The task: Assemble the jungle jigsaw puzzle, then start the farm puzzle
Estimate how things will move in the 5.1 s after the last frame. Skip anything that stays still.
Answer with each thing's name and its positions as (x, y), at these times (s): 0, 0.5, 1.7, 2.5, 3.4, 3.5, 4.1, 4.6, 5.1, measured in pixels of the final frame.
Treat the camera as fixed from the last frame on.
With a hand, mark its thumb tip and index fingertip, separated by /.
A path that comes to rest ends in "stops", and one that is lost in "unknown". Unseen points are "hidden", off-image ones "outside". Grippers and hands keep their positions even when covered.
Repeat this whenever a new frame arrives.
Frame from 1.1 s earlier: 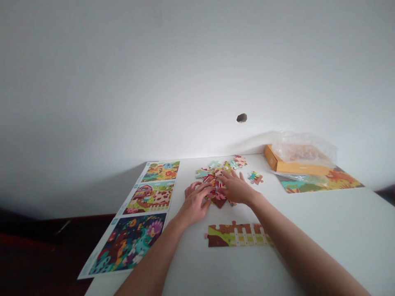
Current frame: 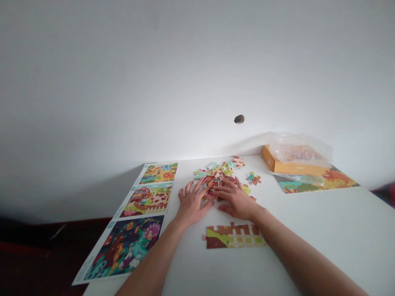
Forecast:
pile of loose puzzle pieces: (219, 179) (220, 178) (224, 177) (225, 177) (228, 177) stops
left hand: (209, 201)/(211, 187) (205, 199)/(209, 185) (206, 200)/(211, 187) (206, 199)/(210, 186) (196, 196)/(205, 182) (195, 197)/(206, 183) (196, 201)/(212, 184) (200, 196)/(203, 181) (208, 201)/(209, 184)
right hand: (223, 205)/(213, 195) (234, 192)/(226, 187) (223, 191)/(220, 181) (220, 209)/(212, 188) (216, 203)/(214, 182) (216, 206)/(211, 187) (215, 206)/(212, 185) (231, 186)/(236, 173) (219, 190)/(223, 173)

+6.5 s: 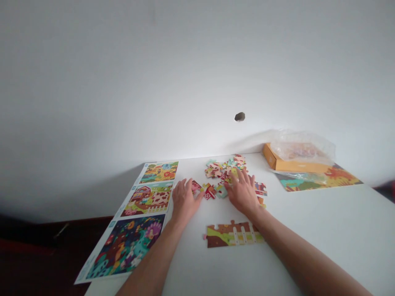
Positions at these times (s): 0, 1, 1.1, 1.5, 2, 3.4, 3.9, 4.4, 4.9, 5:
pink and green pig puzzle piece: (196, 186) (200, 185) (200, 185) (195, 186) (211, 194) (211, 200) (207, 199) (210, 208) (208, 223) (209, 225)
pink and brown corner puzzle piece: hidden (227, 176) (223, 184) (222, 183) (223, 176) stops
left hand: (201, 192)/(193, 179) (197, 191)/(199, 183) (197, 190)/(199, 182) (196, 188)/(196, 182) (210, 194)/(211, 188) (209, 197)/(213, 194) (206, 193)/(209, 191) (207, 199)/(213, 196) (210, 208)/(218, 203) (210, 207)/(218, 204)
right hand: (229, 186)/(229, 174) (231, 185)/(231, 171) (229, 190)/(226, 176) (223, 199)/(219, 187) (221, 191)/(220, 193) (219, 212)/(221, 210) (220, 252)/(215, 226) (218, 213)/(223, 215) (215, 216)/(219, 218) (215, 218)/(219, 219)

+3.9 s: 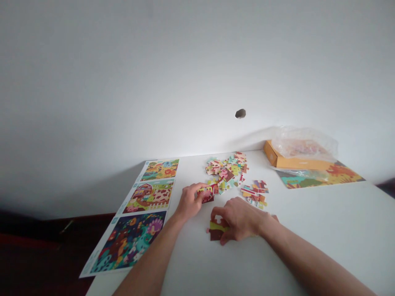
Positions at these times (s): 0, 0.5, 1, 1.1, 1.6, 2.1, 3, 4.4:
assembled puzzle strip with fence picture: (241, 229) (242, 230) (242, 230) (242, 230) (243, 230) (245, 225) (245, 226) (251, 221)
pink and green pig puzzle piece: (207, 196) (210, 205) (209, 219) (209, 221) (208, 217) (208, 222) (208, 225) (206, 227)
left hand: (206, 191)/(210, 188) (208, 197)/(213, 194) (211, 205)/(219, 200) (211, 204)/(218, 201) (209, 204)/(207, 211) (210, 208)/(208, 209) (217, 221)/(211, 216) (212, 215)/(207, 216)
right hand: (221, 247)/(215, 222) (219, 210)/(223, 212) (216, 213)/(219, 215) (216, 214)/(220, 216) (220, 230)/(228, 214) (224, 225)/(232, 211) (224, 226)/(232, 213) (206, 225)/(222, 213)

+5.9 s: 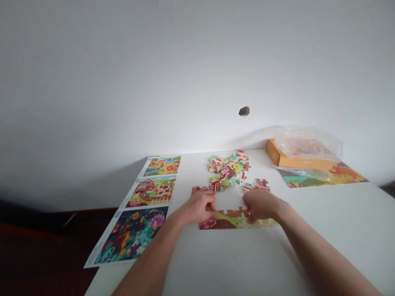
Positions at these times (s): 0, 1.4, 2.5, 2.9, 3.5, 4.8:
pink and brown corner puzzle piece: (225, 171) (225, 171) (225, 171) (225, 171) (230, 175) (220, 187)
small bunch of colorful puzzle pieces: (257, 185) (257, 185) (256, 191) (247, 182) (260, 179) (255, 181)
left hand: (219, 220)/(211, 213) (223, 212)/(210, 211) (223, 211)/(210, 210) (221, 209)/(210, 209) (206, 189)/(210, 186) (212, 188)/(216, 185)
right hand: (252, 222)/(250, 211) (240, 219)/(246, 208) (262, 204)/(264, 196) (251, 186)/(254, 184) (233, 183)/(233, 179) (222, 194)/(225, 192)

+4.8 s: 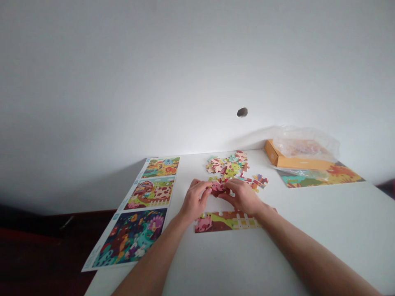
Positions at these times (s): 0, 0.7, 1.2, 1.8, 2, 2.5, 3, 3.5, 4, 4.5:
assembled puzzle strip with fence picture: (238, 221) (238, 221) (238, 221) (240, 223) (246, 221) stops
pink and green pig puzzle piece: (204, 223) (204, 223) (204, 223) (206, 227) (214, 222) (217, 219) stops
pink and brown corner puzzle piece: (218, 188) (218, 189) (217, 191) (204, 190) (209, 202) (207, 219) (205, 221) stops
left hand: (210, 189)/(214, 187) (217, 198)/(218, 183) (217, 200)/(218, 185) (204, 186)/(206, 188) (211, 195)/(210, 204) (213, 207)/(210, 213) (217, 218)/(213, 216) (215, 220)/(215, 218) (212, 221)/(213, 220) (209, 220)/(211, 220)
right hand: (220, 195)/(224, 193) (224, 185)/(229, 198) (222, 189)/(227, 200) (222, 221)/(220, 205) (229, 217)/(229, 204) (232, 213)/(235, 203) stops

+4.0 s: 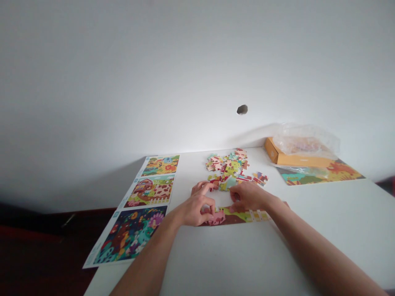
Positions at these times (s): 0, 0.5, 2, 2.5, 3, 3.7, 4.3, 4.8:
assembled puzzle strip with fence picture: (247, 216) (246, 216) (241, 214) (218, 210) (219, 210) (219, 214) (223, 214) (225, 214)
pink and green pig puzzle piece: (217, 217) (217, 217) (215, 217) (189, 207) (188, 206) hidden hidden hidden
pink and brown corner puzzle piece: (204, 220) (204, 220) (199, 220) (176, 208) (176, 209) (178, 213) stops
left hand: (212, 218)/(213, 217) (209, 217)/(211, 218) (209, 212)/(206, 203) (225, 227)/(226, 185) (213, 217)/(222, 182) (218, 206)/(213, 175) (209, 196)/(213, 175) (209, 184)/(220, 209)
right hand: (232, 210)/(236, 202) (232, 210)/(237, 202) (254, 215)/(258, 203) (223, 204)/(230, 205) (236, 219)/(245, 220) (220, 216)/(220, 220) (262, 222)/(263, 221) (229, 212)/(235, 215)

